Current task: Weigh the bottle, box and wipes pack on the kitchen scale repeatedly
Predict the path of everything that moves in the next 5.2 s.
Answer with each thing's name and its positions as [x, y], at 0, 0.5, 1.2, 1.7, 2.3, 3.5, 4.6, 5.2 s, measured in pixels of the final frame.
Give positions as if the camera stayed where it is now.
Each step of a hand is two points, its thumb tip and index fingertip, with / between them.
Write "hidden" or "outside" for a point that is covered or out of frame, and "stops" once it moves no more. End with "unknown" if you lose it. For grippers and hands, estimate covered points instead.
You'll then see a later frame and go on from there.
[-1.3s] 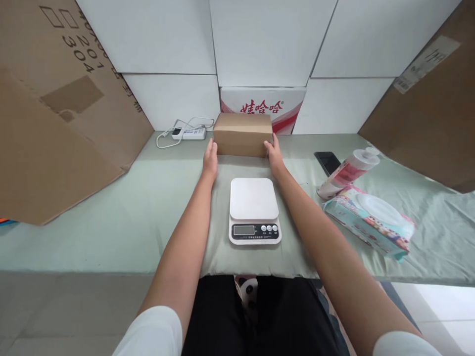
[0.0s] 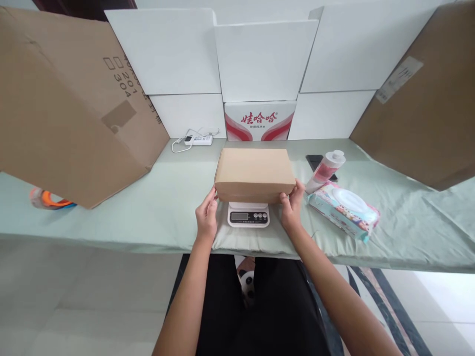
small brown cardboard box: [255, 174] [254, 170] [255, 170] [255, 174] [258, 172] [238, 143] [233, 140] [233, 140]
left hand: [214, 199]/[214, 186] [216, 198]/[216, 187] [218, 196]/[221, 188] [217, 195]/[220, 186] [219, 200]/[220, 188] [213, 159]/[215, 154] [214, 160]/[219, 160] [221, 161]/[225, 164]
right hand: [281, 194]/[289, 179] [295, 188]/[290, 179] [292, 186]/[288, 179] [291, 185]/[287, 177] [292, 193]/[296, 175] [258, 153]/[263, 141] [271, 152]/[271, 140] [329, 210]/[338, 186]

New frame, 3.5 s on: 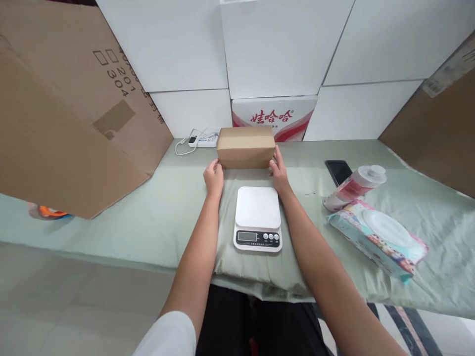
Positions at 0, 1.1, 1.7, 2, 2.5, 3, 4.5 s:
colorful wet wipes pack: [379, 238] [379, 238] [371, 234] [358, 254] [260, 197] [257, 201] [260, 201]
left hand: [218, 165]/[221, 159] [220, 166]/[225, 166] [227, 168]/[232, 171] [229, 167]/[233, 170] [227, 167]/[230, 170] stops
right hand: [270, 160]/[276, 145] [289, 167]/[288, 149] [358, 236]/[369, 205] [350, 254]/[340, 218] [263, 212]/[249, 182] [253, 215]/[243, 179] [269, 221]/[264, 182]

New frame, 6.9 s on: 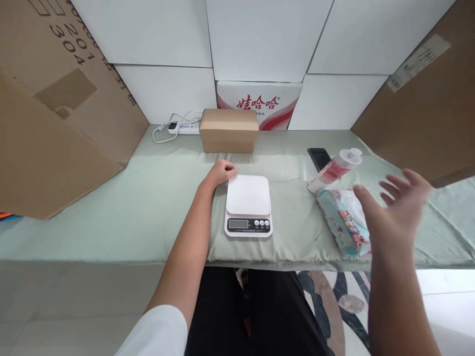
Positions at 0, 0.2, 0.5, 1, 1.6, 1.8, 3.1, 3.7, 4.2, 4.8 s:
white bottle with pink label: [335, 170] [335, 170] [317, 161] [257, 171] [254, 173] [257, 172] [345, 171] stops
small brown cardboard box: [229, 131] [229, 131] [229, 131] [229, 131] [229, 131] [229, 131] [229, 131] [245, 126] [265, 173] [261, 178]
left hand: [235, 172]/[226, 174] [234, 174]/[226, 175] [231, 167]/[229, 174] [232, 162]/[222, 168] [231, 162]/[222, 168] [230, 162]/[221, 167] [208, 145]/[203, 139] [219, 151]/[214, 136] [221, 209]/[217, 194] [215, 205]/[211, 187]
right hand: [350, 190]/[394, 168] [329, 169]/[339, 160] [305, 164]/[319, 156] [246, 173]/[254, 154] [250, 180]/[259, 148] [254, 172]/[267, 145] [288, 149]/[296, 131] [267, 143]/[274, 128] [292, 208]/[307, 187] [298, 204]/[310, 180]

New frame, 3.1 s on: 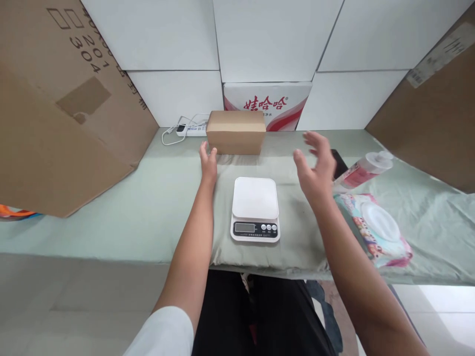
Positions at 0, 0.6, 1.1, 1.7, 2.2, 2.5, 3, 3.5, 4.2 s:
small brown cardboard box: [236, 132] [252, 127] [272, 175] [268, 180] [268, 181] [268, 178] [252, 130] [249, 135] [249, 135]
left hand: [214, 147]/[209, 141] [225, 153]/[220, 138] [227, 212]/[223, 196] [220, 207]/[216, 189] [221, 210]/[219, 188] [223, 210]/[223, 188] [226, 158]/[227, 136] [225, 157]/[213, 140] [224, 157]/[217, 141]
right hand: [297, 150]/[305, 131] [274, 144]/[282, 129] [301, 212]/[317, 190] [307, 208]/[320, 183] [306, 209]/[317, 181] [303, 209]/[321, 178] [275, 140]/[284, 125] [274, 149]/[284, 137] [265, 227]/[280, 191]

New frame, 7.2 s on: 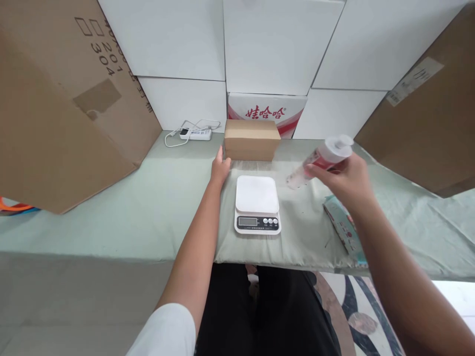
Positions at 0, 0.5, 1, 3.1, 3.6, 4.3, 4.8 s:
white bottle with pink label: [319, 162] [264, 170] [263, 170] [355, 168] [354, 172] [353, 178] [353, 178]
right hand: [306, 168]/[315, 162] [254, 173]/[260, 162] [292, 164]/[289, 178] [340, 173]/[358, 158] unknown

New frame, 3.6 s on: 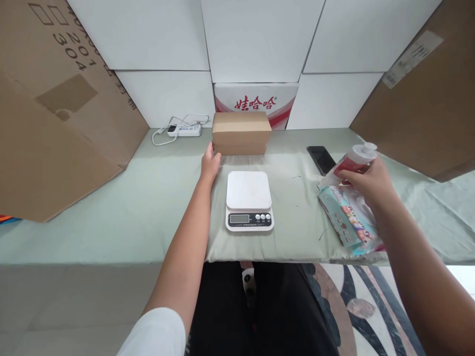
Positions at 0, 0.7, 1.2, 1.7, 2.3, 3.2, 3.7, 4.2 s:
colorful wet wipes pack: [353, 220] [353, 220] [353, 220] [353, 220] [350, 218] [248, 183] stops

